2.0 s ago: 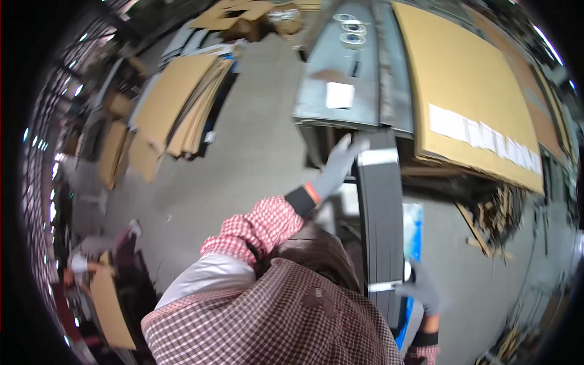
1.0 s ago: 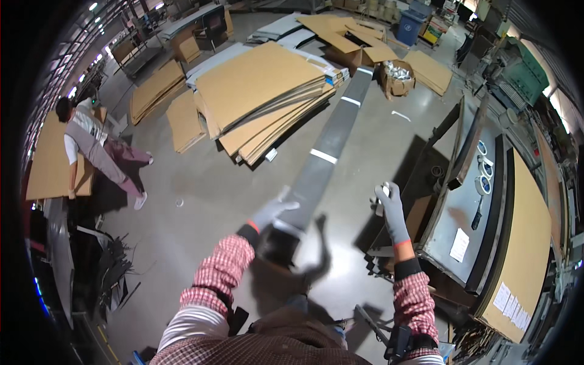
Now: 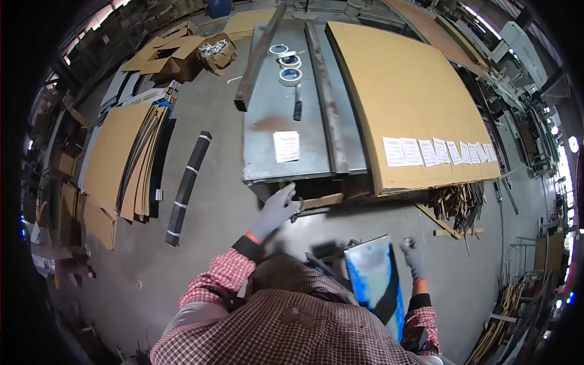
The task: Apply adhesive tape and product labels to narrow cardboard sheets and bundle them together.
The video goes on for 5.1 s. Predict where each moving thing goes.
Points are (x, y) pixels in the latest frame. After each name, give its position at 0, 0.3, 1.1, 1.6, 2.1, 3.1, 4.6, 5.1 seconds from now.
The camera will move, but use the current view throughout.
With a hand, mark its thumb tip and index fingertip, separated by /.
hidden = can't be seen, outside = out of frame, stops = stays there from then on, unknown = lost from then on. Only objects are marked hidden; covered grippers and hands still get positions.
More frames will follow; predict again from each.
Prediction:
roll of white tape: (408, 243) (407, 242) (396, 212) (383, 205) (408, 239) (414, 210) (402, 238) (407, 225)
labelled bundle of cardboard strips: (362, 96) (362, 96) (368, 99) (364, 99) (374, 133) (380, 155) (379, 153) (372, 153)
left hand: (298, 205)/(290, 184) (333, 165)/(327, 147) (385, 163)/(373, 165) (379, 159)/(361, 162) (386, 203)/(378, 204) (382, 224)/(379, 228) (389, 230)/(389, 231) (400, 237)/(397, 224)
right hand: (398, 243)/(400, 242) (396, 245)/(401, 240) (407, 192)/(398, 194) (399, 185)/(390, 190) (407, 224)/(398, 226) (410, 216)/(412, 207) (384, 235)/(402, 214) (406, 223)/(406, 221)

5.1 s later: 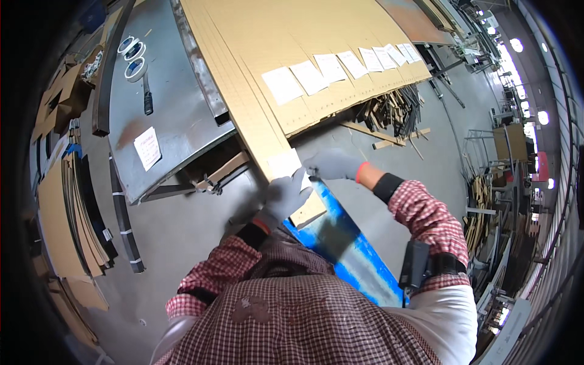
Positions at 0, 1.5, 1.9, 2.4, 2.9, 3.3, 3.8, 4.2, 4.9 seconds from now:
roll of white tape: (312, 171) hidden (266, 195) (321, 182) (345, 144) hidden hidden hidden hidden
labelled bundle of cardboard strips: (242, 105) (284, 156) (272, 139) (278, 148) (275, 147) (275, 155) (301, 200) (301, 200) (304, 216)
left hand: (308, 189)/(300, 174) (287, 206)/(284, 206) (274, 206)/(277, 202) (308, 195)/(304, 186) (312, 188)/(313, 172) (284, 180)/(270, 173) (282, 211)/(277, 189) (260, 211)/(257, 188) (268, 203)/(268, 193)
right hand: (309, 170)/(310, 166) (297, 174)/(293, 168) (289, 205)/(302, 170) (308, 200)/(310, 186) (328, 167)/(328, 169) (311, 180)/(307, 176) (298, 209)/(281, 203) (286, 205)/(271, 199) (291, 172)/(302, 154)

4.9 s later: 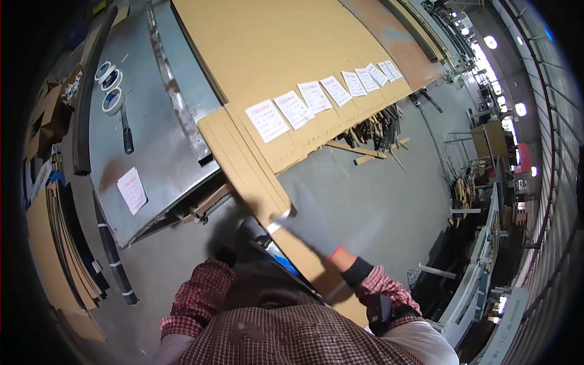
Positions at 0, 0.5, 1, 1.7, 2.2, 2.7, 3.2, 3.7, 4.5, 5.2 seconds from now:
roll of white tape: hidden (305, 204) (335, 167) (311, 196) (312, 192) (316, 208) (322, 227) (307, 192) (335, 238) (322, 265)
labelled bundle of cardboard strips: (297, 248) (307, 243) (312, 251) (333, 275) (328, 275) (328, 275) (326, 273) (332, 273) (317, 264) (225, 161)
long square metal tube: (173, 89) (173, 89) (173, 89) (173, 89) (173, 89) (173, 89) (173, 89) (173, 89) (165, 87) (141, 101)
left hand: (258, 235)/(256, 225) (300, 213)/(297, 204) (297, 212)/(289, 203) (290, 234)/(264, 213) (265, 239)/(257, 224) (280, 236)/(281, 238) (299, 231)/(296, 219) (304, 210)/(299, 198) (198, 158)/(185, 144) (185, 183)/(171, 162)
right hand: (280, 208)/(290, 188) (284, 230)/(289, 202) (314, 188)/(314, 186) (313, 206)/(307, 205) (310, 196)/(307, 190) (299, 195)/(304, 183) (284, 226)/(292, 199) (311, 200)/(308, 194) (305, 264)/(317, 235) (284, 285)/(304, 253)

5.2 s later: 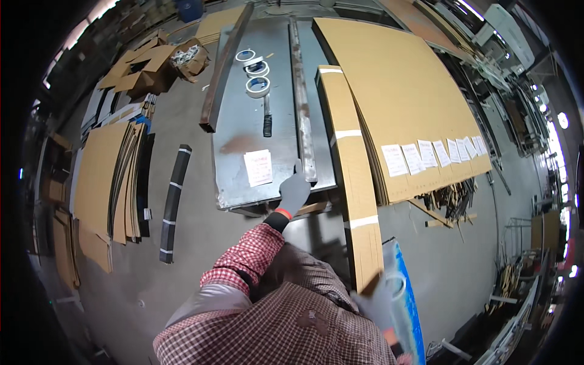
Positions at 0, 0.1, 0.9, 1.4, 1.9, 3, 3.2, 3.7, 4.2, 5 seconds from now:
roll of white tape: (394, 287) (392, 313) (369, 148) (415, 246) (402, 219) (421, 259) (420, 238) (416, 246) (419, 241) (423, 234)
labelled bundle of cardboard strips: (356, 178) (356, 178) (330, 85) (340, 107) stops
labelled bundle of cardboard strips: (367, 96) (367, 96) (367, 96) (367, 96) (369, 113) (388, 172) (388, 170) (405, 177) (405, 177) (394, 174)
long square metal tube: (302, 100) (302, 99) (311, 94) (344, 134) stops
left hand: (303, 183)/(296, 161) (303, 184)/(296, 162) (311, 176)/(306, 169) (355, 208)/(354, 209) (382, 183)/(377, 185) (393, 258)/(383, 254) (403, 257)/(391, 254) (412, 260)/(409, 237) (374, 242)/(375, 235) (405, 241)/(403, 237)
right hand: (355, 295)/(383, 273) (360, 311)/(386, 300) (339, 159)/(354, 144) (407, 248)/(410, 248) (408, 202)/(401, 208) (413, 261)/(411, 257) (418, 245)/(416, 246) (425, 264)/(409, 261) (395, 229)/(389, 221) (418, 249)/(417, 241)

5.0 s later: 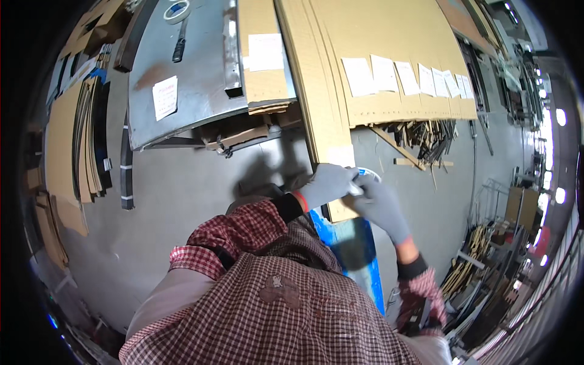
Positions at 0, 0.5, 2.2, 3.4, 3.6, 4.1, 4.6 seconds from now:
roll of white tape: (366, 178) (367, 151) (367, 176) (364, 178) (340, 217) (360, 156) (367, 178)
labelled bundle of cardboard strips: (319, 91) (326, 87) (328, 128) (354, 226) (354, 226) (354, 226) (349, 230)
left hand: (347, 182)/(346, 177) (347, 159)/(342, 140) (348, 186)/(352, 177) (326, 193)/(316, 161) (323, 219)/(317, 194) (305, 176)/(308, 176) (346, 193)/(349, 186)
right hand: (356, 197)/(358, 186) (363, 153)/(363, 150) (340, 191)/(349, 169) (360, 190)/(351, 180) (360, 214)/(345, 204) (344, 159)/(350, 151) (343, 189)/(359, 166)

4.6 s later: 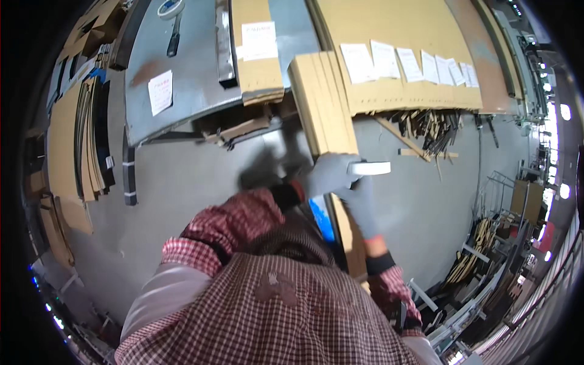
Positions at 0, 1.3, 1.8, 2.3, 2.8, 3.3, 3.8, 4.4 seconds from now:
roll of white tape: (369, 168) (371, 155) (357, 158) (302, 173) (371, 179) (384, 151) hidden hidden
labelled bundle of cardboard strips: (349, 224) (356, 242) (356, 242) (356, 247) (361, 243) (359, 236) (332, 117) outside
left hand: (347, 184)/(350, 176) (326, 185)/(310, 154) (305, 183)/(306, 168) (305, 176)/(311, 174) (347, 184)/(347, 174) (343, 168)/(338, 144) outside (265, 79)/(245, 59)
right hand: (343, 180)/(360, 156) (366, 162)/(359, 154) (356, 163)/(352, 158) (330, 190)/(348, 154) (362, 186)/(363, 166) (376, 153)/(378, 156) (359, 258)/(356, 211) outside

